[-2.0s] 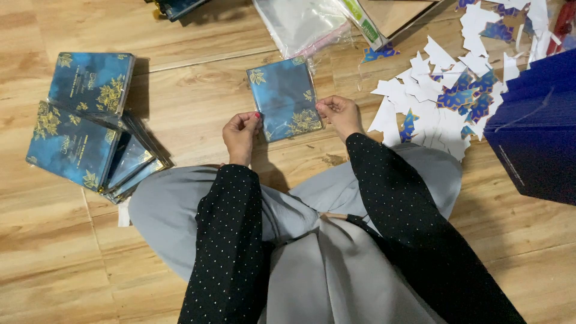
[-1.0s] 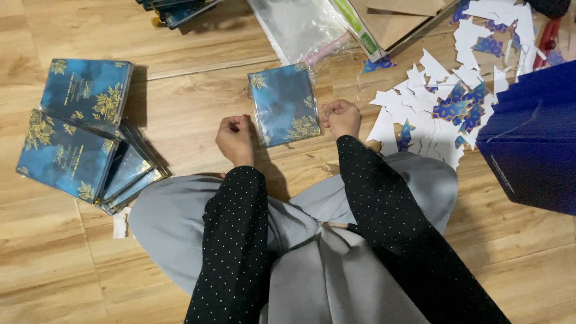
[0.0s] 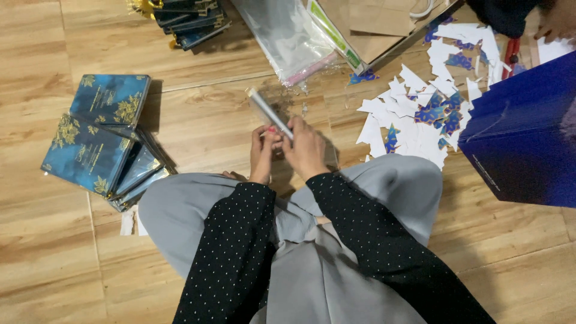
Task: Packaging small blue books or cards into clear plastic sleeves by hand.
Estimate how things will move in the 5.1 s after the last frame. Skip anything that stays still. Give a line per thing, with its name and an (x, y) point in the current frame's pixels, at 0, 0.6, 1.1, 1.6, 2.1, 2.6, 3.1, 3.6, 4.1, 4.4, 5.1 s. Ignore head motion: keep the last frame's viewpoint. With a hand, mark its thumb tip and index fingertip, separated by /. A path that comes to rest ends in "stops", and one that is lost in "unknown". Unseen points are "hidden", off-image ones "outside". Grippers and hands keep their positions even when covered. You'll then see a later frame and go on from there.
blue tasseled book in plastic sleeve: (270, 115) (152, 99) (93, 124) stops
blue book with gold tassel: hidden hidden hidden outside outside outside (284, 127) (293, 135) (286, 148) stops
left hand: (273, 128)/(270, 123) (159, 113)/(154, 121) (29, 141)/(7, 155) outside outside outside (241, 108)/(242, 113) (270, 116)/(269, 113) (262, 133)/(252, 128) (262, 120)/(252, 113) (285, 66)/(286, 65)
right hand: (285, 140)/(290, 129) (309, 158)/(310, 141) (160, 299)/(172, 291) (233, 268)/(235, 266) (309, 154)/(306, 157) (299, 152)/(298, 152) (337, 118)/(322, 118) (306, 139)/(310, 130) (313, 96)/(312, 91) (313, 76)/(315, 51) (321, 52)/(313, 51)

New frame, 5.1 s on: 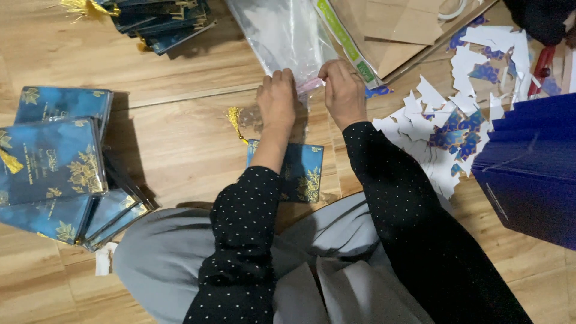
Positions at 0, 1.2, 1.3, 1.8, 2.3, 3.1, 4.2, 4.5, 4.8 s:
clear plastic sleeve: (284, 36) (300, 48) (319, 59) (366, 114) (302, 83) (242, 138) (280, 184) (255, 171) (231, 197)
left hand: (285, 84)/(286, 83) (277, 110)/(272, 102) (284, 115)/(279, 107) (310, 143)/(308, 138) (217, 91)/(216, 99) (221, 146)/(220, 137) (222, 167)/(218, 159) (186, 152)/(179, 148) (170, 174)/(161, 191)
right hand: (333, 78)/(324, 77) (345, 97)/(347, 97) (380, 91)/(377, 91) (462, 127)/(459, 122) (409, 86)/(406, 88) (317, 124)/(324, 108) (338, 170)/(337, 162) (332, 154)/(324, 151) (292, 195)/(292, 180)

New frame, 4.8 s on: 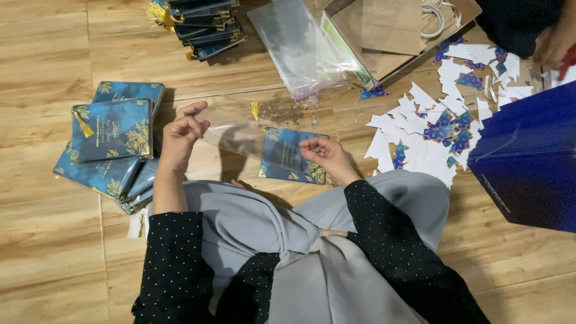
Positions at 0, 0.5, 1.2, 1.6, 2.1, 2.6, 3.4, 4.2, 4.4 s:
blue book with gold tassel: (294, 156) (294, 156) (292, 162) (295, 159) (356, 142) (326, 155) (320, 184) stops
left hand: (209, 125)/(202, 135) (255, 149)/(250, 119) (292, 179)/(267, 143) (287, 173)/(261, 152) (272, 176)/(251, 144) (322, 133)/(318, 122) (298, 161)/(298, 157) (302, 161)/(303, 168) (304, 158)/(305, 166)
right hand: (302, 154)/(301, 144) (317, 162)/(332, 140) (314, 166)/(333, 159) (315, 167)/(331, 152) (384, 147)/(385, 142) (359, 161)/(357, 158) (346, 182)/(337, 175) (349, 175)/(340, 172) (349, 174)/(339, 168)

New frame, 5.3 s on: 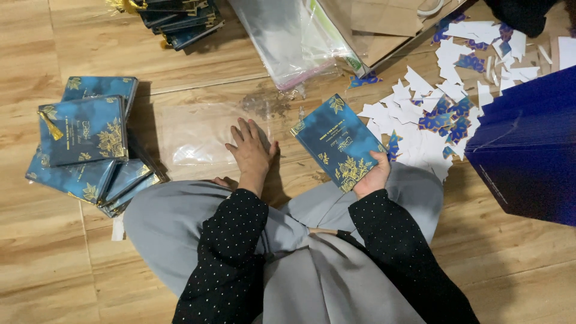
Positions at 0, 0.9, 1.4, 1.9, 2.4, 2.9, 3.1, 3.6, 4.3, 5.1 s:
blue book with gold tassel: (339, 142) (345, 145) (345, 145) (340, 146) (329, 154) (333, 154) (329, 154) (332, 155) (323, 163) (313, 183)
clear plastic sleeve: (216, 133) (212, 113) (234, 150) (217, 142) (220, 139) (227, 131) (228, 131) (222, 137) (238, 150) (233, 145)
left hand: (276, 145)/(250, 122) (261, 126)/(260, 120) (286, 160)/(291, 152) (259, 171)/(257, 155) (271, 166)/(261, 144) (257, 155)/(258, 152) (276, 160)/(261, 150) (258, 148)/(259, 146) (268, 144)/(275, 139) (271, 149)/(266, 147)
right hand: (369, 150)/(361, 140) (375, 153)/(364, 138) (372, 153)/(363, 137) (369, 155)/(360, 139) (356, 157)/(348, 145) (356, 157)/(348, 144) (355, 158)/(347, 146) (358, 158)/(350, 148) (349, 163)/(341, 154) (334, 173)/(326, 170)

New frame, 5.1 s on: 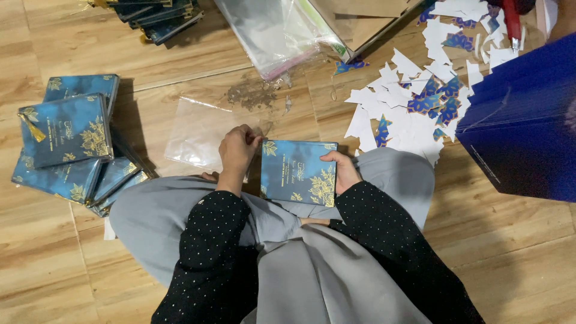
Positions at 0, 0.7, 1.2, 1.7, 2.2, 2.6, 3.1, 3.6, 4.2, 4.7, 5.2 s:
blue book with gold tassel: (300, 172) (298, 161) (301, 156) (301, 150) (304, 145) (305, 142) (306, 145) (308, 141) (297, 162) (295, 168) (294, 165)
clear plastic sleeve: (216, 137) (215, 150) (210, 147) (220, 124) (221, 109) (226, 105) (233, 100) (225, 108) (216, 143) (216, 147) (211, 150)
left hand: (256, 140)/(252, 138) (257, 144)/(260, 139) (264, 141)/(269, 135) (260, 144)/(261, 128) (256, 145)/(259, 127) (259, 143)/(263, 122) (262, 135)/(268, 114) (265, 143)/(266, 121) (265, 155)/(253, 133) (253, 141)/(258, 127) (244, 138)/(243, 127)
right hand: (320, 160)/(312, 158) (322, 148)/(316, 148) (324, 146)/(319, 144) (322, 145)/(317, 141) (327, 142)/(320, 137) (328, 143)/(322, 138) (327, 147)/(323, 139) (332, 141)/(326, 136) (317, 151)/(311, 149) stops

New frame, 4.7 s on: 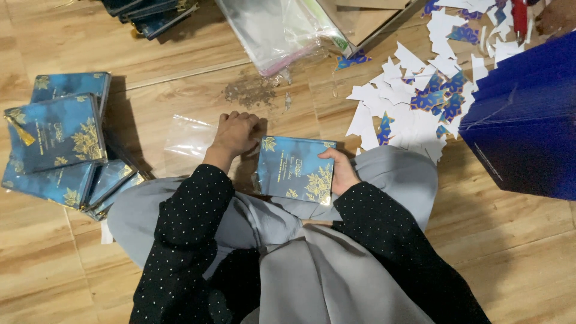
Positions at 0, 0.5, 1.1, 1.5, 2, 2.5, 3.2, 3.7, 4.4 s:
clear plastic sleeve: (214, 148) (210, 152) (207, 155) (208, 156) (210, 154) (212, 156) (206, 161) (209, 159) (200, 142)
left hand: (252, 141)/(258, 126) (244, 139)/(242, 127) (243, 136)/(249, 135) (250, 133)/(253, 137) (261, 138)/(263, 134) (255, 148)/(263, 128) (240, 150)/(240, 143) (245, 139)/(245, 136) (248, 144)/(247, 143)
right hand: (319, 157)/(313, 156) (320, 156)/(314, 154) (323, 157)/(317, 154) (323, 158)/(317, 155) (325, 156)/(321, 154) (322, 163)/(319, 155) (323, 164)/(321, 155) (329, 160)/(328, 152) (319, 159)/(321, 154)

